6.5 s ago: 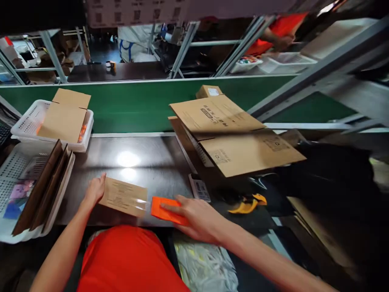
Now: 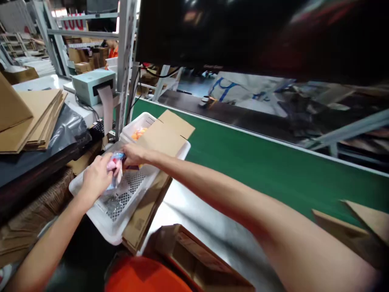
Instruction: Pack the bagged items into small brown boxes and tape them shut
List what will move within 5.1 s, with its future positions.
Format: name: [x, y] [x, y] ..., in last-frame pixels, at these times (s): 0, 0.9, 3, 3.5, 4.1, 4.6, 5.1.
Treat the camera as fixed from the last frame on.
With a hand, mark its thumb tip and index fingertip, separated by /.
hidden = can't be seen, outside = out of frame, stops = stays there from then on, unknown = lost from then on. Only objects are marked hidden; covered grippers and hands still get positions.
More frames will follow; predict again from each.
bunch of colorful bagged items: [115, 166] outside hidden hidden hidden outside outside
small clear bag of pink items: hidden [125, 194] [124, 162] [207, 274] outside [208, 286] [201, 279]
left hand: [110, 171]/[112, 158] outside/[226, 289] [126, 167]/[118, 155] [198, 275]/[189, 249] [199, 266]/[194, 263] [198, 282]/[191, 265] [192, 265]/[189, 250]

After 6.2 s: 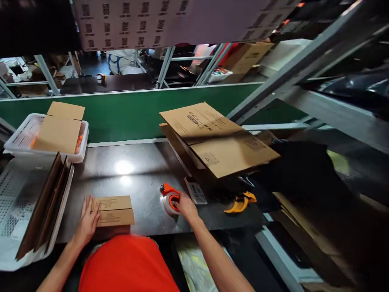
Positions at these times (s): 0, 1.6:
orange tape dispenser: [171, 200] [144, 219]
right hand: [177, 202]/[178, 195] [155, 224]/[139, 216]

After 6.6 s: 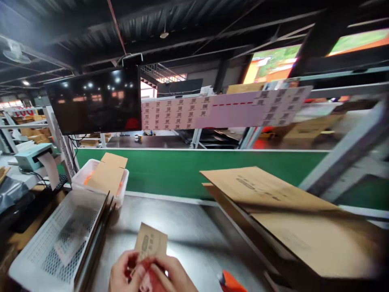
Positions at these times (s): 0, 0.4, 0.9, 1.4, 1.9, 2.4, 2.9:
white shipping label: [148, 278] outside [147, 287] outside outside outside [149, 246]
left hand: [146, 263]/[142, 255] [148, 258]/[147, 261] [143, 267]/[145, 272] [149, 270]/[143, 281] [152, 287]/outside unknown
right hand: [147, 259]/[142, 266] [153, 262]/[149, 263] [145, 265]/[139, 267] [150, 273]/[147, 281] [151, 290]/outside [149, 289]/outside [159, 240]/[157, 232]

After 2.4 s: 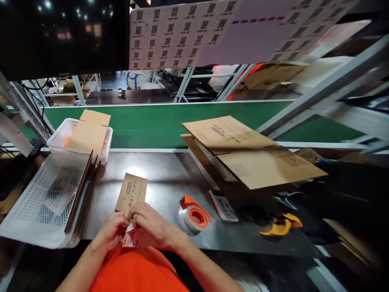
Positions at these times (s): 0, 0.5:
white shipping label: [132, 234] [134, 191]
right hand: [136, 225]/[134, 230] [142, 185]/[141, 179]

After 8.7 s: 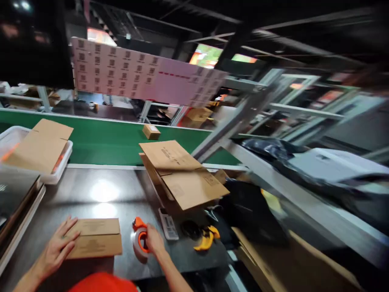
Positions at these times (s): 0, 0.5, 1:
orange tape dispenser: [141, 238] [107, 234] [101, 236]
larger brown cardboard box: [94, 242] [90, 242] [80, 249]
left hand: [71, 242]/[80, 231] [76, 244]/[82, 236] [74, 233]/[84, 237]
right hand: [147, 236]/[145, 231] [117, 239]/[104, 230] [111, 237]/[93, 232]

